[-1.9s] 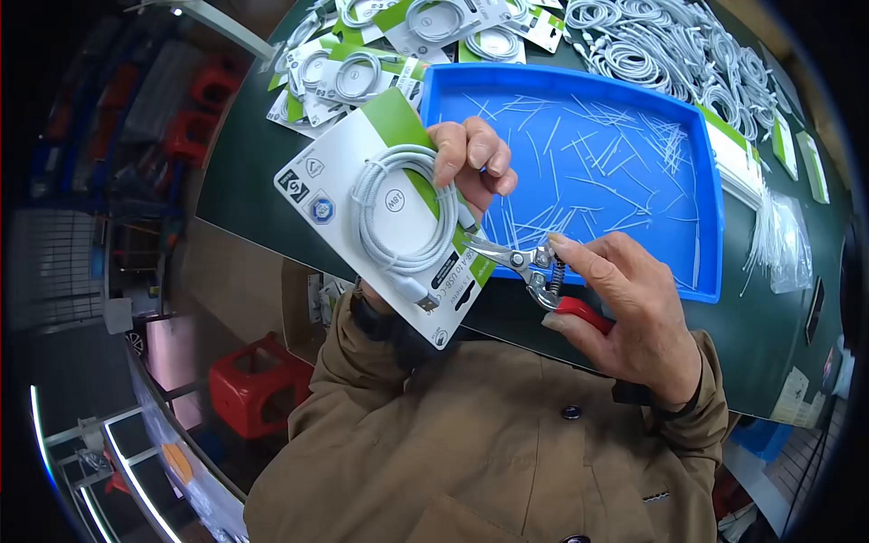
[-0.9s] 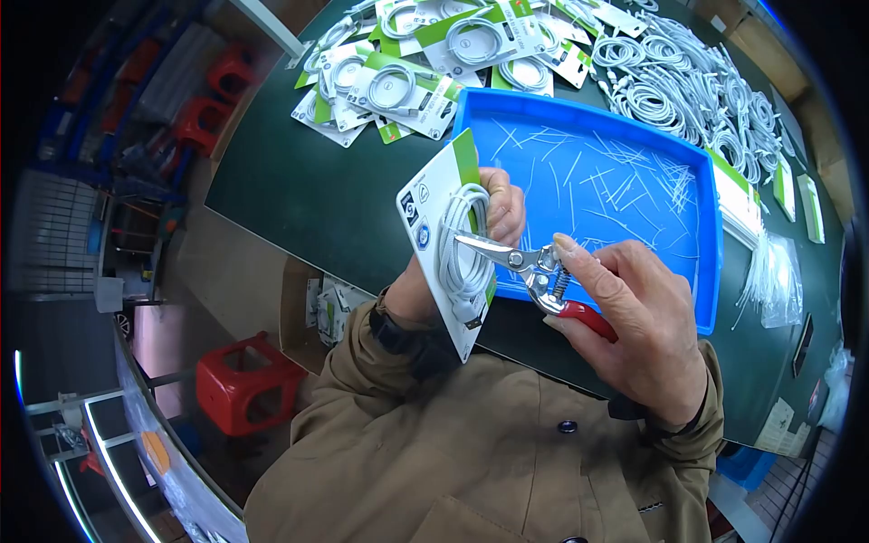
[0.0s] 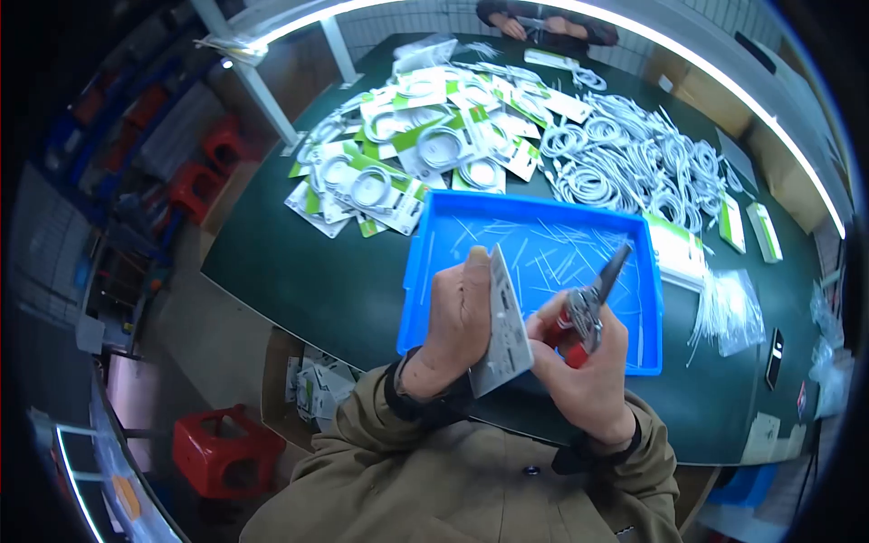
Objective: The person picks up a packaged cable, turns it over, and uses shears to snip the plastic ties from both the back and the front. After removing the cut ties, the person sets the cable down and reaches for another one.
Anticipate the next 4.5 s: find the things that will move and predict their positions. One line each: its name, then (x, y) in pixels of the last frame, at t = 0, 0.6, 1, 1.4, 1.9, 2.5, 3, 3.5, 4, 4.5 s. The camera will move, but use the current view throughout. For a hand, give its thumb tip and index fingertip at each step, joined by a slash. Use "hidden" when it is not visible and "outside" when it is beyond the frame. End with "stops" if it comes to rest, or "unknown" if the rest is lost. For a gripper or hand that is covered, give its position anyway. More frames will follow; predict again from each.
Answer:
red-handled shears: (585, 312) (595, 332) (591, 303) (596, 301) (590, 300) (589, 302) (593, 303) (586, 311) (554, 333) (558, 337)
white cable on green-white card: (504, 326) (345, 319) hidden hidden hidden hidden hidden hidden hidden hidden
white cable on green-white card: (379, 194) (379, 194) (379, 194) (387, 193) (379, 211) (385, 206) (356, 213) (365, 245) (463, 292) (497, 302)
left hand: (476, 245)/(491, 300) (301, 280)/(308, 303) (276, 280)/(273, 284) (367, 214)/(400, 180) (361, 235)/(378, 191) (381, 239)/(388, 191) (345, 201)/(343, 188) (346, 216)/(360, 216) (448, 268)/(455, 251) (490, 287)/(496, 269)
right hand: (518, 342)/(542, 321) (548, 367)/(558, 333) (569, 322)/(576, 291) (574, 320)/(582, 288) (570, 323)/(580, 295) (569, 326)/(580, 296) (574, 323)/(584, 293) (570, 337)/(579, 295) (553, 371)/(569, 309) (555, 372)/(576, 315)

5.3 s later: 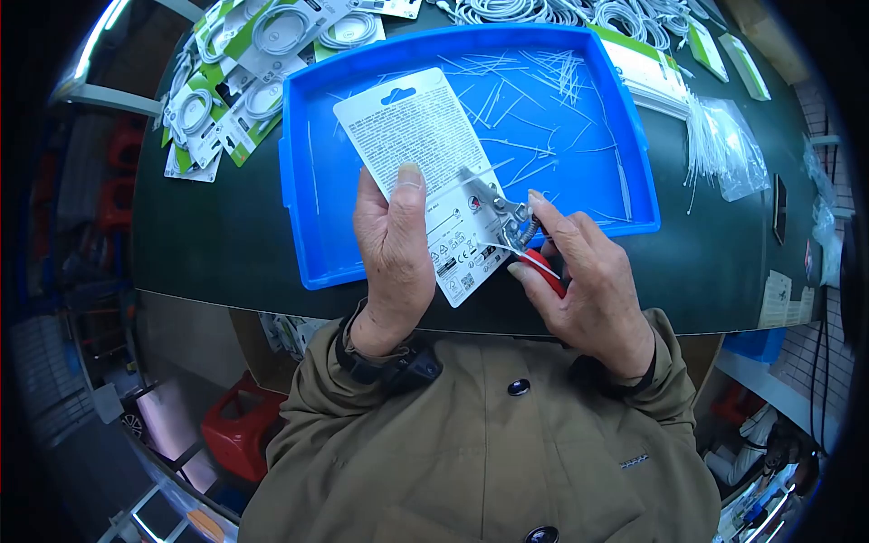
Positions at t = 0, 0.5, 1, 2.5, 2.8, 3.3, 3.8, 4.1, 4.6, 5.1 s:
red-handled shears: (515, 228) (494, 245) (526, 254) (548, 246) (534, 218) (418, 294) (431, 269) (432, 244) (437, 241) (473, 238)
white cable on green-white card: (429, 183) (440, 180) (405, 174) (412, 146) (256, 232) (244, 250) (251, 248) (265, 245) (285, 239) (310, 246)
left hand: (407, 168)/(421, 141) (412, 167)/(432, 141) (354, 153)/(391, 135) (385, 162)/(386, 129) (243, 172)/(275, 193) (231, 152)/(272, 224) (237, 153)/(269, 230) (268, 147)/(287, 227) (290, 154)/(320, 228) (312, 152)/(325, 219)
right hand: (521, 275)/(536, 193) (512, 294)/(506, 205) (534, 298)/(536, 217) (548, 292)/(565, 208) (539, 274)/(544, 173) (465, 327)/(426, 258) (480, 312)/(434, 231) (484, 288)/(437, 210) (496, 250)/(432, 209) (470, 259)/(464, 208)

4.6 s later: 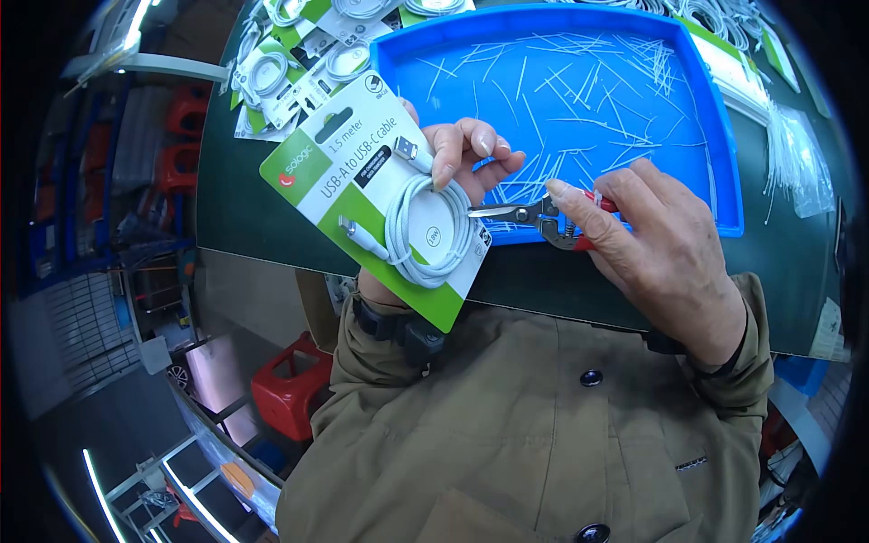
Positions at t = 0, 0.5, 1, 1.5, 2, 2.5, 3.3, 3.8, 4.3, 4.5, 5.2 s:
red-handled shears: (549, 219) (585, 220) (580, 242) (651, 211) (662, 143) (656, 134) (643, 141) (632, 147) (622, 189) (616, 198) (618, 216)
white cable on green-white card: (387, 200) (413, 209) (471, 220) (327, 234) hidden hidden hidden hidden hidden hidden hidden
white cable on green-white card: (270, 81) (270, 81) (270, 81) (270, 81) (270, 81) (270, 81) (247, 108) (244, 95) (484, 153) (500, 150) (543, 163)
left hand: (394, 112)/(429, 191) (416, 112)/(435, 182) (462, 139)/(494, 202) (307, 147)/(326, 206) (208, 322)/(224, 300) (254, 124)/(251, 90) (250, 133)/(235, 121) (214, 113)/(230, 90) (443, 122)/(454, 96) (467, 127)/(468, 96) (529, 144)/(525, 118)
right hand: (601, 235)/(552, 184) (577, 241)/(581, 188) (545, 235)/(558, 211) (607, 224)/(612, 186) (634, 176)/(642, 104) (641, 168)/(642, 127) (638, 184)/(639, 110) (629, 197)/(633, 113) (623, 244)/(641, 157) (621, 251)/(638, 165) (619, 263)/(640, 188)

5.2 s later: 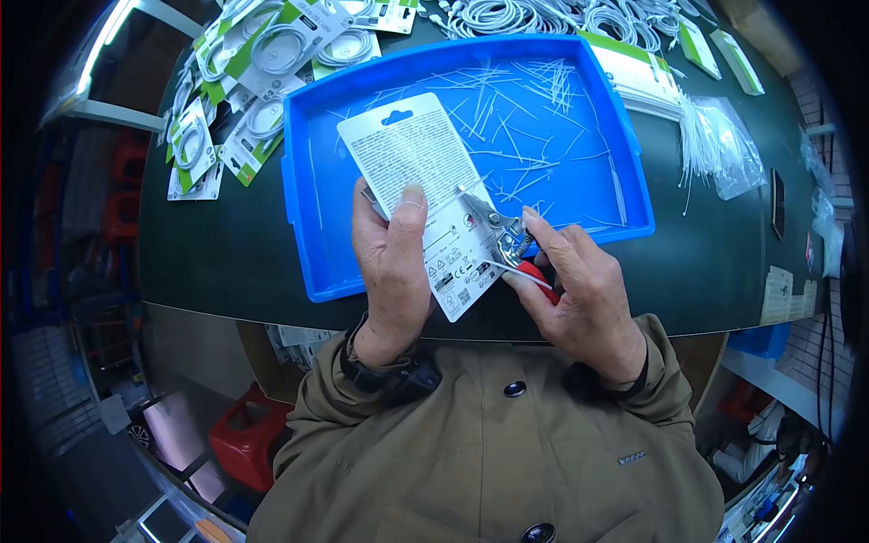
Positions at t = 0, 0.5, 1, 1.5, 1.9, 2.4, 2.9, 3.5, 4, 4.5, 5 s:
red-handled shears: (509, 240) (493, 258) (495, 254) (527, 255) (520, 264) (514, 261) (518, 275) (547, 251) (421, 319) (408, 292) (436, 282)
white cable on green-white card: (428, 204) (444, 201) (449, 200) (432, 191) (414, 183) (417, 186) (437, 192) (354, 163) (237, 289) (243, 275) (264, 266)
left hand: (407, 190)/(409, 163) (404, 182)/(426, 159) (414, 182)/(431, 162) (378, 165)/(413, 146) (349, 161)/(387, 141) (354, 166)/(394, 146) (384, 165)/(416, 153) (290, 176)/(318, 156) (226, 183)/(259, 262) (253, 173)/(285, 260) (274, 177)/(299, 245)
right hand: (518, 283)/(527, 210) (508, 304)/(506, 225) (508, 299)/(511, 219) (532, 298)/(538, 224) (530, 304)/(532, 228) (527, 305)/(527, 229) (526, 313)/(533, 248) (551, 300)/(561, 213) (467, 354)/(419, 286) (452, 322)/(411, 264) (477, 301)/(432, 252)

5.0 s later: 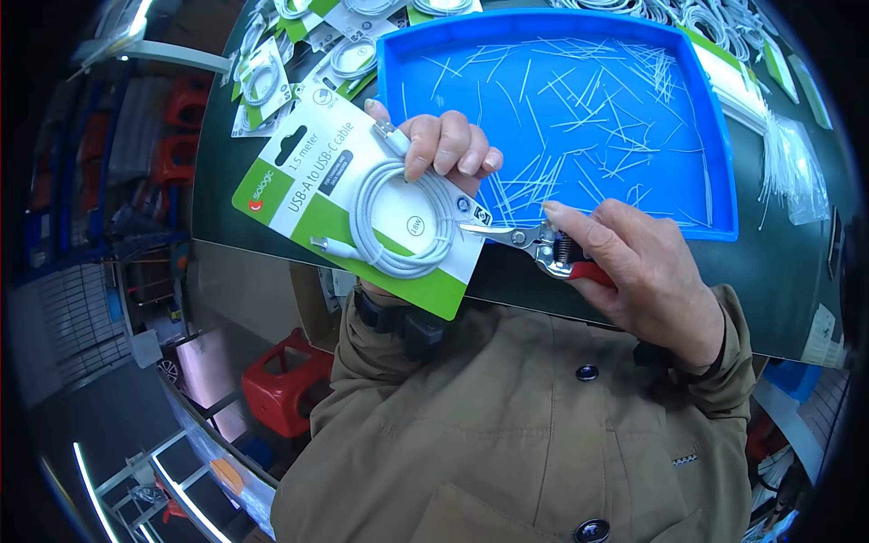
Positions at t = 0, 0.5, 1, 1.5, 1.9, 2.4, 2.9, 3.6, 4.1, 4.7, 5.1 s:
red-handled shears: (546, 246) (553, 225) (555, 224) (668, 151) (684, 147) (687, 137) (694, 145) (614, 197) (604, 200) (610, 211) (609, 245)
white cable on green-white card: (364, 200) (450, 210) (448, 217) (255, 289) hidden hidden hidden hidden hidden hidden hidden
white cable on green-white card: (265, 83) (265, 83) (265, 83) (265, 83) (265, 83) (262, 68) (228, 66) (482, 157) (500, 154) (523, 160) (551, 173)
left hand: (380, 106)/(408, 181) (458, 129)/(484, 172) (454, 126)/(490, 191) (216, 246)/(253, 273) (195, 272)/(211, 261) (299, 66)/(262, 64) (244, 73)/(224, 79) (436, 139)/(448, 104) (468, 149)/(472, 107) (503, 153)/(502, 113) (535, 149)/(544, 128)
right hand: (579, 273)/(551, 213) (545, 250)/(562, 198) (558, 243)/(566, 200) (670, 177)/(678, 131) (660, 162)/(683, 125) (669, 165)/(701, 117) (669, 172)/(695, 106) (613, 251)/(634, 158) (603, 247)/(623, 166) (610, 255)/(634, 182) (612, 290)/(634, 214)

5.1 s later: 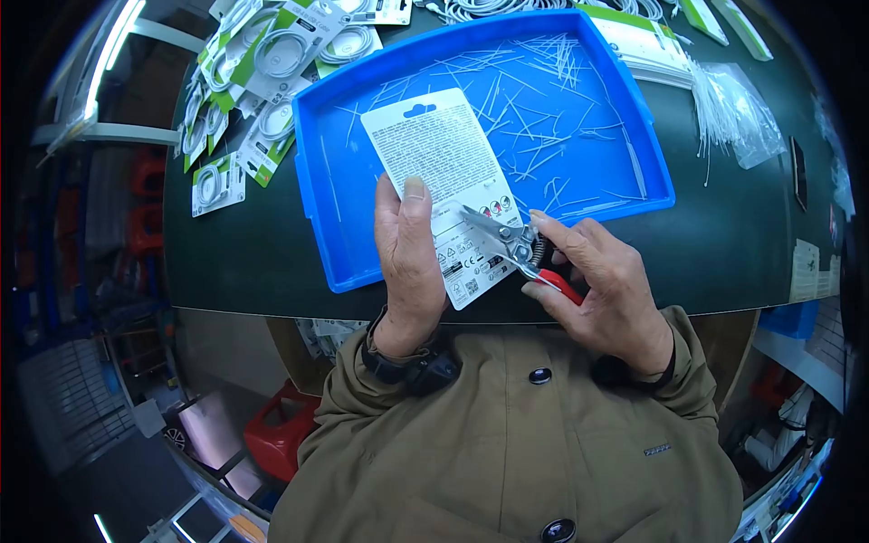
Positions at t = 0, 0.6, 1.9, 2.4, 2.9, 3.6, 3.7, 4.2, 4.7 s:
red-handled shears: (520, 247) (510, 240) (524, 253) (536, 260) (484, 264) (423, 272) (427, 271) (449, 265) (463, 246)
white cable on green-white card: (445, 194) (459, 189) (422, 183) (431, 169) (260, 277) (269, 270) (271, 271) (289, 265) (380, 239)
left hand: (414, 179)/(430, 153) (417, 172)/(444, 146) (370, 170)/(403, 151) (397, 170)/(400, 141) (242, 183)/(272, 242) (272, 175)/(305, 246) (273, 176)/(308, 247) (277, 176)/(325, 240) (376, 164)/(413, 208)
right hand: (536, 289)/(536, 212) (529, 279)/(523, 207) (540, 292)/(535, 221) (545, 298)/(547, 226) (524, 304)/(485, 224) (468, 298)/(425, 245) (472, 299)/(430, 245) (489, 282)/(450, 236) (434, 268)/(447, 222)

